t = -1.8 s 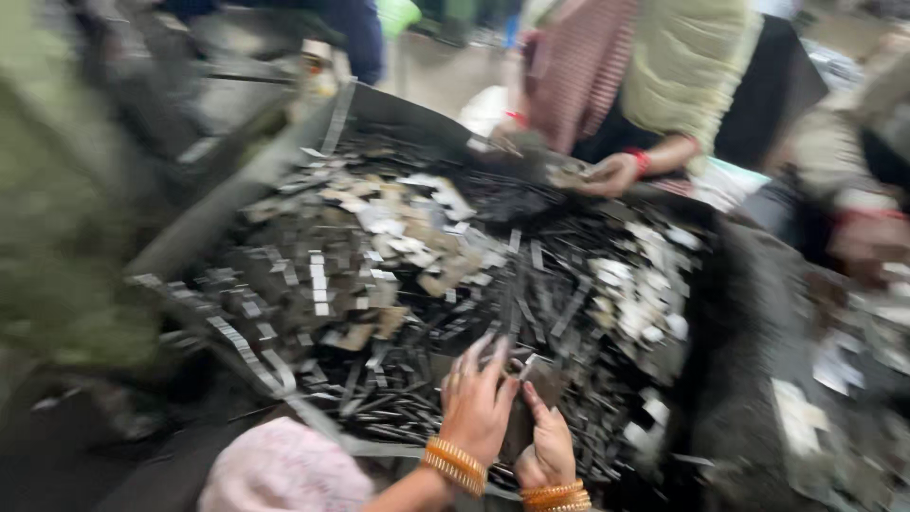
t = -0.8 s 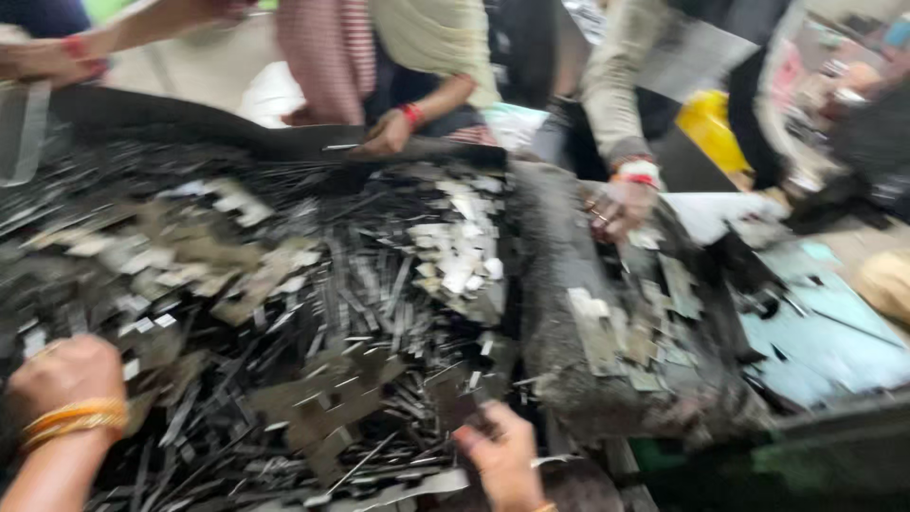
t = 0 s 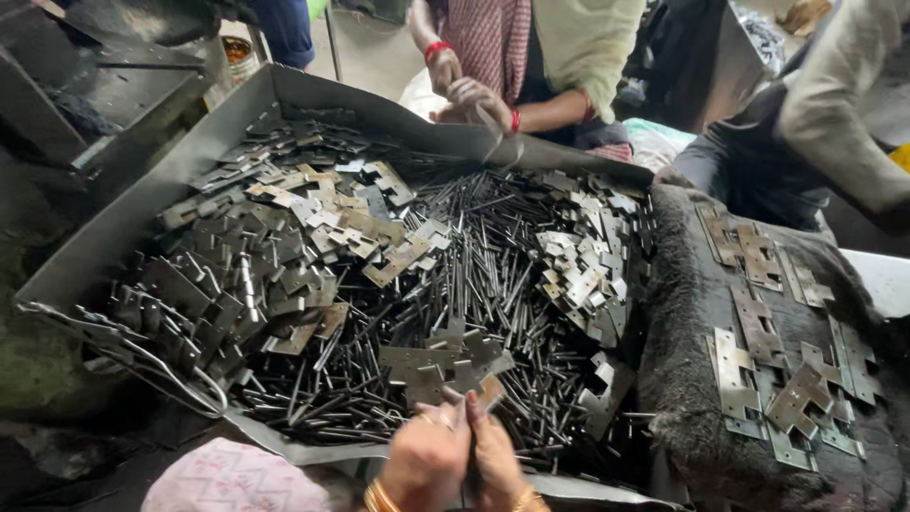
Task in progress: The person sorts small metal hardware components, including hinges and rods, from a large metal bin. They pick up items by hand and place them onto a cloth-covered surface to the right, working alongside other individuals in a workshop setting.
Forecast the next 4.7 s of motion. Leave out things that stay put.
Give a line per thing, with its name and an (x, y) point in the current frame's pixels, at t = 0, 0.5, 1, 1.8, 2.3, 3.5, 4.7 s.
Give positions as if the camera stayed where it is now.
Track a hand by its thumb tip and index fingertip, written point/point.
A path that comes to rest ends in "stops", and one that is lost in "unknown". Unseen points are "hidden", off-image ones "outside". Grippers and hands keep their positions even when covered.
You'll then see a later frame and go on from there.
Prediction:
steel butt hinge: (476, 394) hidden hidden (451, 410) (423, 414) (763, 342) (763, 342)
steel hinge leaf with pin: hidden hidden hidden hidden hidden (460, 420) (529, 433)
left hand: (450, 427)/(453, 402) (396, 404)/(399, 387) (477, 352)/(466, 342) (450, 374)/(446, 358) (402, 428)/(403, 412) (428, 449)/(448, 430) (401, 409)/(409, 405)
right hand: (466, 408)/(448, 405) (498, 303)/(500, 308) (527, 303)/(528, 316) (481, 382)/(442, 377) (429, 409)/(443, 372) (499, 399)/(465, 410) (526, 405)/(514, 403)

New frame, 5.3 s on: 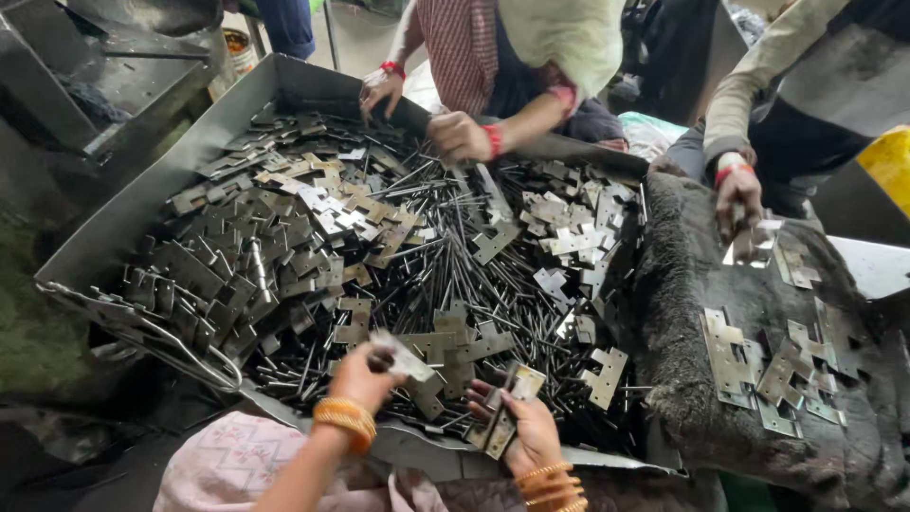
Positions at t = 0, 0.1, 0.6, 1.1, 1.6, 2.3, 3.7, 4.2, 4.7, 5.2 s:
steel hinge leaf with pin: (509, 410) (502, 407) (490, 381) (465, 402) (806, 306) hidden (792, 366) stops
steel hinge leaf: (402, 357) (398, 336) (457, 388) (447, 401) (783, 309) hidden hidden hidden hidden hidden
steel hinge leaf: (353, 321) (353, 321) (353, 321) hidden hidden (391, 337) hidden hidden hidden hidden
steel butt hinge: hidden hidden hidden hidden hidden hidden hidden (365, 376) (359, 361) (518, 382)
left hand: (402, 377)/(392, 354) (404, 363)/(397, 339) (461, 408)/(451, 385) (375, 337)/(363, 346) (379, 339)/(350, 329) (386, 331)/(375, 315) (491, 330)/(488, 332) (348, 367)/(353, 359) (338, 356)/(338, 347) (497, 383)/(492, 370)
right hand: (505, 390)/(496, 376) (499, 385)/(487, 375) (479, 372)/(463, 363) (477, 417)/(481, 396) (779, 323)/(808, 338) (402, 327)/(392, 325) (590, 322)/(593, 317) (484, 323)/(482, 317) (478, 332)/(486, 335) (550, 366)/(506, 353)

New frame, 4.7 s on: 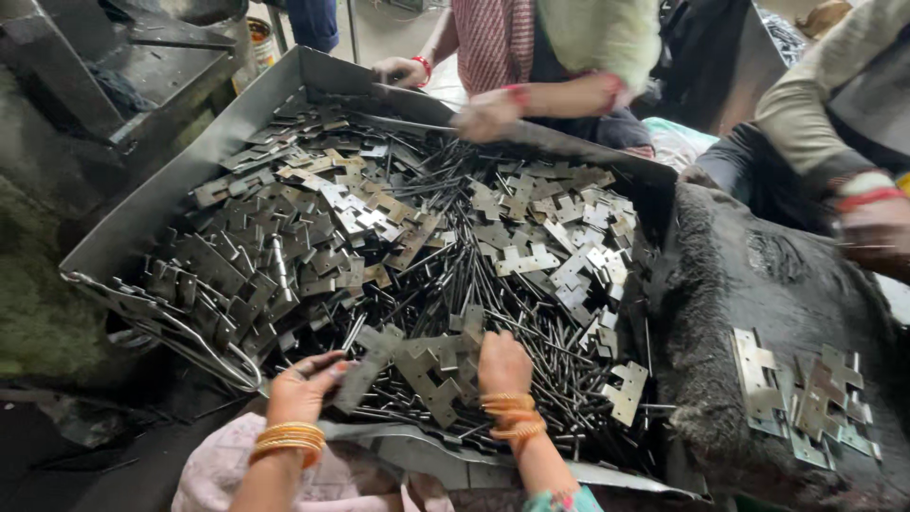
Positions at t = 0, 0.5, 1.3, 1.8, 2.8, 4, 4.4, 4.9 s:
steel butt hinge: (364, 370) (527, 396) (442, 386) (778, 327) (783, 344) hidden hidden hidden
steel butt hinge: hidden hidden hidden hidden (502, 316) (444, 395) (464, 403) (757, 341)
left hand: (343, 363)/(343, 354) (505, 397)/(500, 383) (427, 396)/(434, 363) (351, 282)/(346, 284) (458, 345)/(451, 346) (436, 410)/(427, 401) (388, 307)/(373, 308) (376, 322)/(363, 323)
right hand: (486, 342)/(494, 345) (559, 380)/(514, 365) (448, 400)/(451, 383) (770, 336)/(806, 351) (523, 321)/(521, 318) (458, 368)/(447, 357) (482, 423)/(488, 411) (756, 348)/(796, 353)

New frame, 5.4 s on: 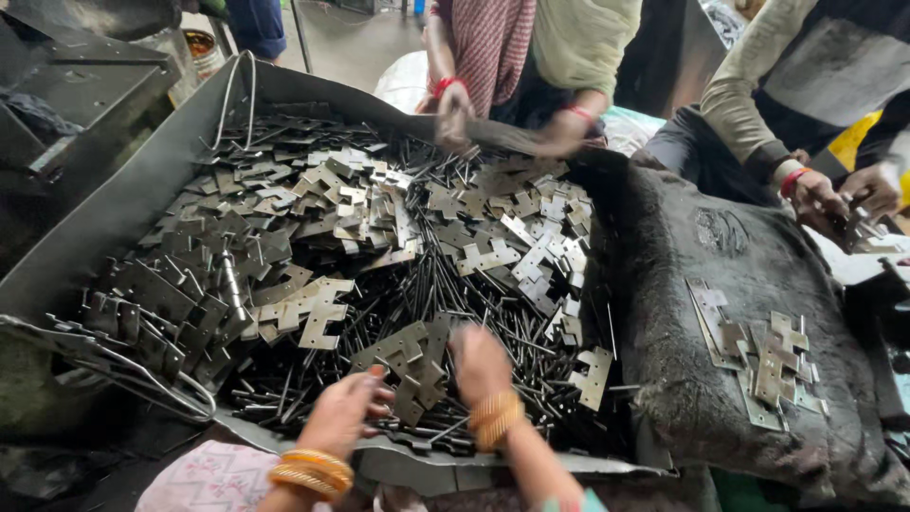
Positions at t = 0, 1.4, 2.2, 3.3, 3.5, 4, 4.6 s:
steel butt hinge: hidden (488, 393) (514, 374) (717, 326) stops
steel hinge leaf with holes: (591, 377) (591, 377) (591, 377) (591, 377) (591, 377) (615, 361) (567, 422)
left hand: (377, 379)/(388, 390) (485, 354)/(483, 342) (334, 344)/(328, 325) (367, 384)/(378, 379) (446, 370)/(447, 369) (606, 381)/(600, 381) (451, 381)/(444, 354)
right hand: (456, 344)/(465, 338) (522, 362)/(483, 355) (522, 396)/(528, 379) (528, 336)/(529, 337) (547, 340)/(550, 341) (745, 363)/(724, 357) (571, 388)/(552, 378)

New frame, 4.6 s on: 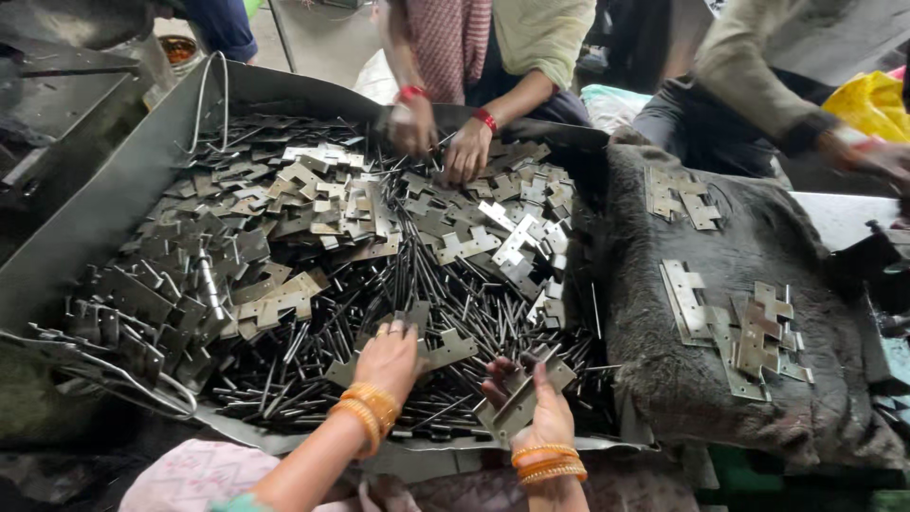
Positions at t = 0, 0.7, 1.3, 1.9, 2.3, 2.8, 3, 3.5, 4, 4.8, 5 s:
steel hinge leaf with holes: (526, 398) (437, 386) (396, 396) (693, 269) (698, 277) (698, 277) (698, 277) (698, 277) hidden hidden hidden
steel butt hinge: hidden hidden hidden (348, 319) (409, 355) (539, 318) (596, 302) (528, 337) (468, 368) (396, 405) (418, 380)
steel hinge leaf: hidden hidden hidden hidden hidden hidden (514, 243) (377, 282) (388, 354) (385, 405) (408, 381)
left hand: (420, 368)/(412, 342) (428, 405)/(406, 388) (351, 351)/(335, 342) (343, 306)/(345, 303) (375, 349)/(370, 336) (433, 304)/(432, 301) (513, 280)/(511, 273) (369, 284)/(356, 276) (359, 361)/(363, 349) (381, 401)/(386, 392) (344, 315)/(319, 318)
right hand: (536, 367)/(518, 358) (459, 367)/(445, 360) (432, 407)/(432, 391) (688, 275)/(723, 276) (423, 339)/(418, 344) (485, 310)/(493, 311) (583, 310)/(582, 308) (489, 308)/(488, 307) (465, 338)/(457, 334) (404, 420)/(411, 392) (428, 408)/(439, 391)

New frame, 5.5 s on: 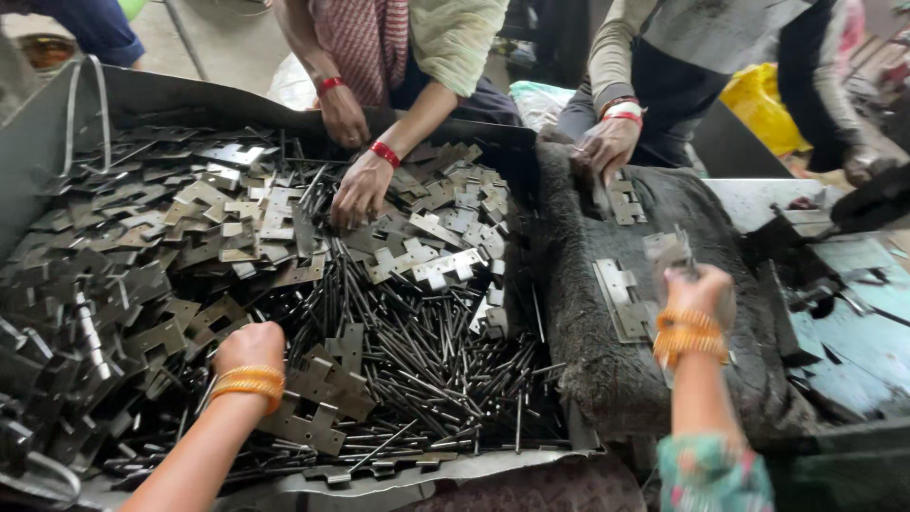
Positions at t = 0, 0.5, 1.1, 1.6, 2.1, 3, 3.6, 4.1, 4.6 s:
steel butt hinge: (671, 260) (658, 281) (658, 281) hidden hidden hidden hidden hidden hidden
steel butt hinge: hidden (321, 327) (424, 335) (447, 314) (493, 392) (305, 448) (375, 420) (365, 418) (353, 424)
steel hinge pin: hidden hidden hidden hidden (428, 270) (288, 431) (361, 412) (352, 405) (345, 409)
left hand: (263, 338)/(263, 346) (285, 360)/(289, 359) (285, 444)/(292, 418) (397, 331)/(397, 319) (414, 282)/(399, 272) (285, 465)/(292, 441) (355, 449)/(342, 421) (342, 435)/(334, 397) (324, 446)/(336, 430)
right hand: (662, 277)/(678, 278) (432, 377)/(390, 380) (408, 340)/(399, 347) (449, 326)/(456, 324) (500, 367)/(487, 359) (355, 403)/(353, 382) (399, 401)/(370, 394) (374, 409)/(364, 392) (364, 410)/(357, 388)

